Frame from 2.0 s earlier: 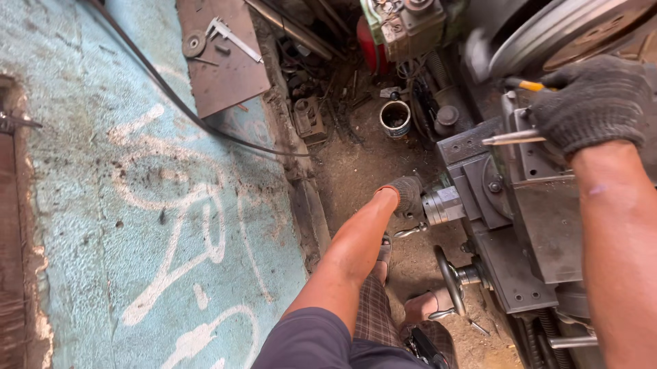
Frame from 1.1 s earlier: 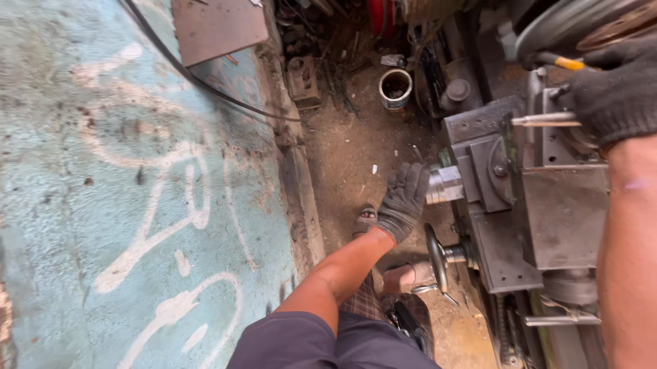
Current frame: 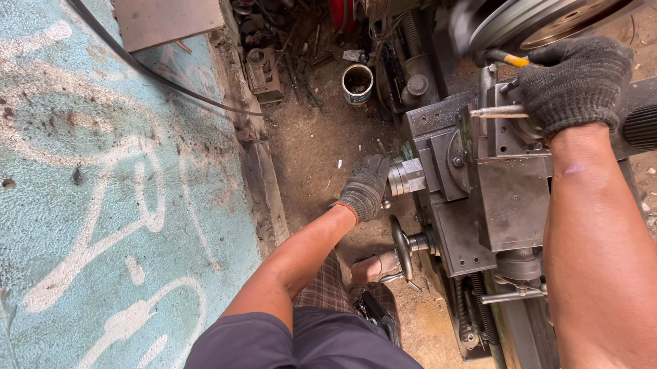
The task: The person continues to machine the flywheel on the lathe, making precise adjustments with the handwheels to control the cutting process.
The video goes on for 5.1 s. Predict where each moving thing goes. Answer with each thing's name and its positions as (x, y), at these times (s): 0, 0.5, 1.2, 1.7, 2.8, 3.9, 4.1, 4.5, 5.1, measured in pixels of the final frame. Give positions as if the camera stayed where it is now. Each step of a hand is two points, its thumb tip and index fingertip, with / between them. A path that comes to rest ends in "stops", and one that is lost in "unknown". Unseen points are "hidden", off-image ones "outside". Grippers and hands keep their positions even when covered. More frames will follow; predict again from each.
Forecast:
left hand: (381, 205)/(387, 160) (379, 214)/(389, 161) (386, 190)/(389, 166) (379, 189)/(386, 164) (375, 188)/(375, 189) (379, 184)/(376, 173) (373, 172)/(373, 167) (383, 185)/(383, 170) (390, 186)/(387, 156)
right hand: (517, 69)/(530, 57) (521, 70)/(529, 56) (510, 69)/(529, 59) (513, 74)/(529, 58) (508, 66)/(529, 56) (512, 70)/(528, 58) (513, 65)/(529, 56) (527, 76)/(531, 65) (537, 66)/(535, 65)

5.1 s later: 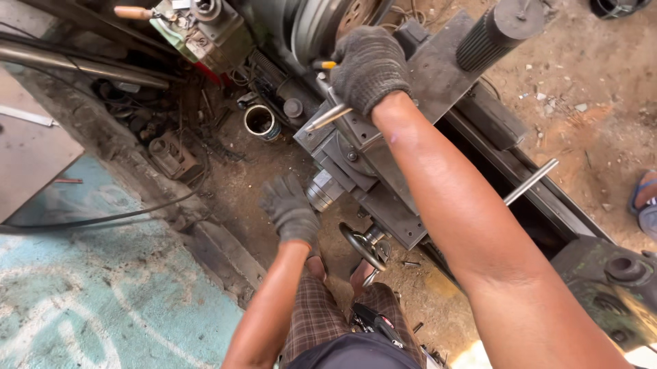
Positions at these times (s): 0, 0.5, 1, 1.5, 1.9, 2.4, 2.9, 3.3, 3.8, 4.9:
left hand: (311, 207)/(294, 183) (330, 214)/(295, 180) (332, 217)/(294, 179) (334, 221)/(293, 179) (336, 222)/(297, 177) (328, 220)/(297, 181) (330, 225)/(299, 177) (327, 226)/(301, 181) (325, 225)/(304, 187) (314, 217)/(298, 182)
right hand: (343, 63)/(345, 61) (339, 68)/(338, 74) (341, 70)/(339, 74) (328, 72)/(339, 73) (333, 70)/(340, 73) (335, 76)/(336, 74) (332, 73)/(335, 68) stops

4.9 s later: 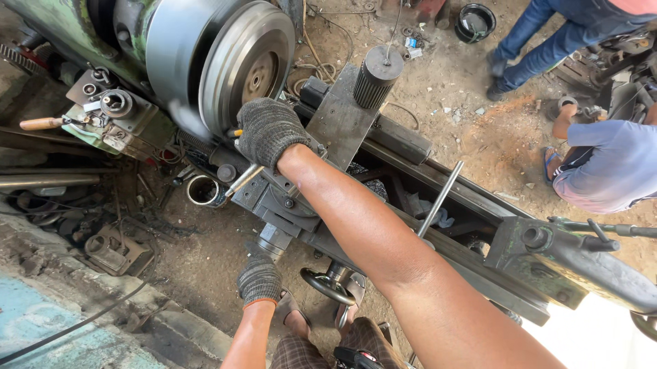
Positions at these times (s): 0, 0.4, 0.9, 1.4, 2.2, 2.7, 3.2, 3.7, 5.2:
left hand: (268, 272)/(243, 242) (269, 269)/(257, 256) (264, 263)/(255, 255) (263, 256)/(256, 255) (266, 255)/(259, 252) (270, 260)/(263, 251) (269, 263)/(262, 252) (265, 265)/(250, 244) (277, 279)/(243, 244)

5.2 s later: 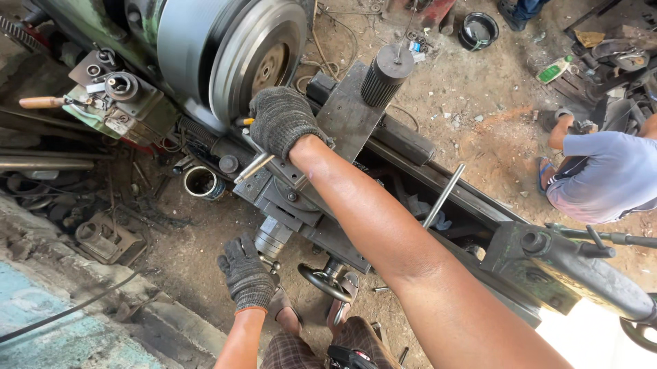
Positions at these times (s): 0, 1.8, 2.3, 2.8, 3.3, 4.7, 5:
silver cross-slide crank handwheel with dial: (268, 249) hidden (284, 235) (265, 248) (264, 248) (260, 249) hidden
left hand: (276, 272)/(244, 236) (307, 257)/(312, 224) (298, 265)/(275, 229) (275, 281)/(247, 234) (270, 283)/(251, 232) (265, 261)/(241, 237) (270, 256)/(245, 238)

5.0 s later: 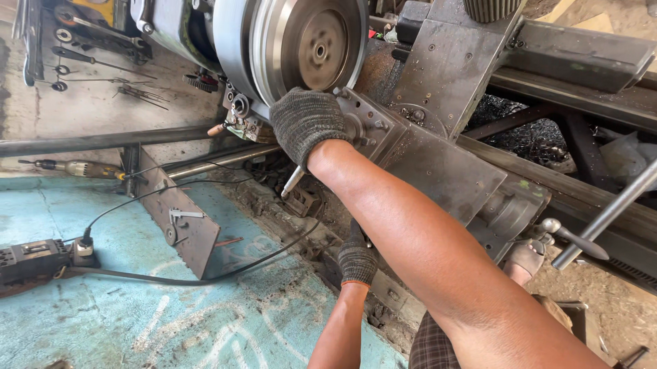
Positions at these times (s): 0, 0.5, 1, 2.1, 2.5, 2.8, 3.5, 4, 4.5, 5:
left hand: (375, 235)/(353, 217) (374, 230)/(359, 221) (372, 231)/(361, 222) (375, 235)/(371, 222) (376, 237)/(369, 226) (376, 231)/(372, 225) (358, 238)/(354, 230) (365, 233)/(353, 215) (363, 233)/(350, 216) (381, 245)/(346, 218)
right hand: (290, 115)/(290, 122) (289, 117)/(290, 122) (289, 118)/(290, 124) (289, 122)/(293, 123) (293, 130)/(296, 126) (299, 132)/(301, 124) (309, 125)/(308, 118) (302, 127)/(302, 119) (303, 128)/(303, 118) (306, 126)/(306, 114)

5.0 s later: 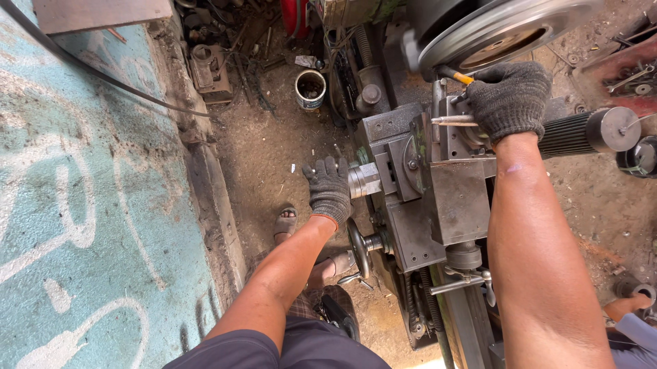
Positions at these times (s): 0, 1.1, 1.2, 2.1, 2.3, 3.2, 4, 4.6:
left hand: (351, 206)/(342, 161) (356, 212)/(343, 165) (356, 210)/(344, 165) (353, 206)/(340, 180) (349, 192)/(328, 189) (340, 189)/(344, 164) (341, 189)/(343, 170) (344, 186)/(342, 186)

